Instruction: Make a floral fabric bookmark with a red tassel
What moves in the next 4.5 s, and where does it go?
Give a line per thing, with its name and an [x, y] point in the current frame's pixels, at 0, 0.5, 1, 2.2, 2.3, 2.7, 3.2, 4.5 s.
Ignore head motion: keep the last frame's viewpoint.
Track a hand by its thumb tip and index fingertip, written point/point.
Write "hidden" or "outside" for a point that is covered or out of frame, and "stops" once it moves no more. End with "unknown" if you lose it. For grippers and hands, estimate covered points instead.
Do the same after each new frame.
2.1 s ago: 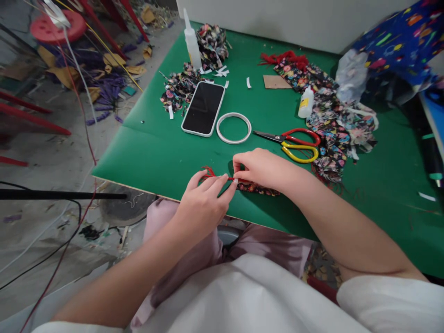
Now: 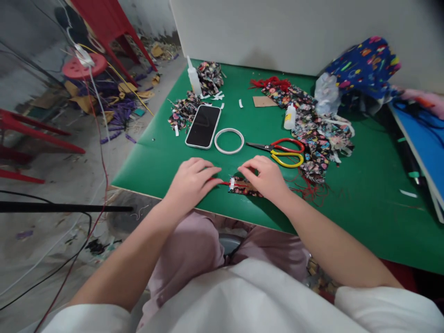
floral fabric bookmark with red tassel: [246, 187] [252, 192] outside outside outside outside [229, 4] [214, 16]
left hand: [220, 176]/[219, 171] [235, 194]/[235, 181] [297, 74]/[272, 72] [231, 85]/[221, 129] [229, 85]/[218, 129] [233, 86]/[224, 129] [235, 103]/[235, 128] [243, 107]/[244, 145]
right hand: [238, 171]/[241, 175] [263, 149]/[260, 158] [359, 1]/[322, 29] [253, 92]/[248, 105] [250, 98]/[244, 104] [253, 87]/[251, 107] [251, 105]/[248, 117] [259, 93]/[248, 117]

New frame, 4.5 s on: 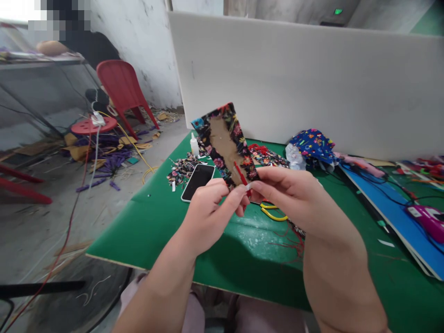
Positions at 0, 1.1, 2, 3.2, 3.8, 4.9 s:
floral fabric bookmark with red tassel: [225, 145] [228, 155] [224, 149] [251, 129] [262, 130] [234, 150]
left hand: [242, 188]/[244, 213] [238, 182]/[238, 181] [233, 188]/[235, 183] [214, 187]/[210, 180] [205, 183]/[201, 184] [241, 191]/[235, 173]
right hand: [253, 186]/[247, 197] [250, 178]/[245, 188] [250, 184]/[242, 179] [260, 170]/[259, 172] [264, 170]/[265, 173] [252, 189]/[245, 186]

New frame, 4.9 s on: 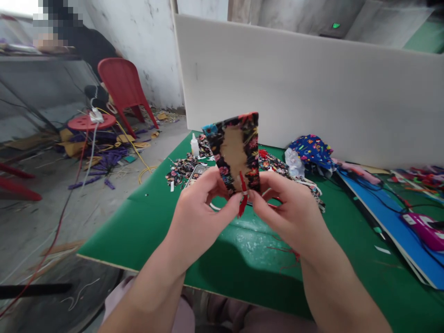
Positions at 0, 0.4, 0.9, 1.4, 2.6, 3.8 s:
floral fabric bookmark with red tassel: [235, 153] [230, 154] [229, 161] [231, 157] [243, 157] [234, 168]
left hand: [240, 195]/[235, 177] [238, 196]/[237, 184] [239, 198]/[243, 190] [237, 199]/[242, 189] [237, 205]/[245, 193] [241, 204]/[249, 194]
right hand: [252, 194]/[244, 191] [251, 196]/[245, 194] [253, 196]/[244, 190] [254, 196]/[248, 194] [256, 204]/[246, 193] [257, 206]/[249, 197]

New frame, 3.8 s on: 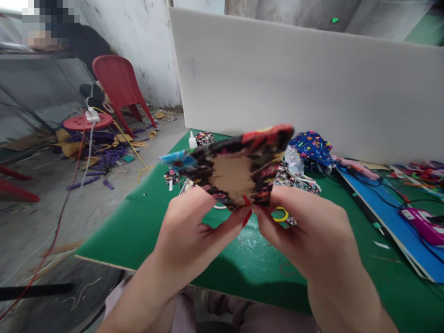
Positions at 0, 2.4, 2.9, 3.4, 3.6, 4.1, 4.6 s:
floral fabric bookmark with red tassel: [234, 170] [188, 152] [203, 155] [265, 177] [274, 165] [241, 156] [237, 156]
left hand: [241, 208]/[250, 198] [216, 183]/[208, 171] [221, 186]/[214, 175] [264, 206]/[266, 200] [271, 197]/[272, 185] [250, 193]/[248, 177] [251, 197]/[253, 187]

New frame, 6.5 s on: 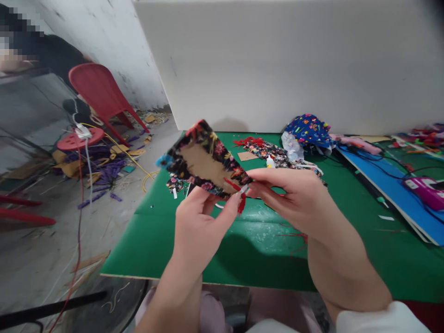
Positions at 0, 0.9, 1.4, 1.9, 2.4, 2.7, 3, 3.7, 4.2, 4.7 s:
floral fabric bookmark with red tassel: [205, 164] [190, 174] [189, 179] [197, 169] [207, 153] [211, 153] [211, 153] [210, 153] [209, 150] [212, 155]
left hand: [239, 197]/[236, 186] [240, 199]/[237, 192] [241, 196]/[240, 196] [240, 194]/[237, 188] [239, 195]/[235, 190] [238, 198]/[233, 191] [238, 197]/[237, 191] [236, 197]/[236, 188] [237, 197]/[232, 194] [237, 192]/[233, 191]
right hand: [256, 187]/[242, 178] [252, 198]/[243, 204] [251, 200]/[244, 204] [254, 195]/[250, 199] [251, 194]/[249, 195] [249, 194]/[252, 196] [247, 194]/[251, 197] [245, 193]/[253, 199] [247, 192]/[249, 199] [247, 181]/[251, 197]

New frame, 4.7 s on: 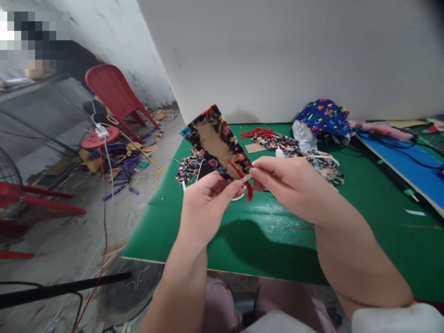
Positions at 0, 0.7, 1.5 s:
floral fabric bookmark with red tassel: [216, 145] [224, 156] [219, 163]
left hand: [243, 182]/[239, 182] [225, 171]/[214, 199] [218, 173]/[222, 193]
right hand: [253, 171]/[258, 188] [240, 180]/[253, 188] [236, 188]/[254, 197]

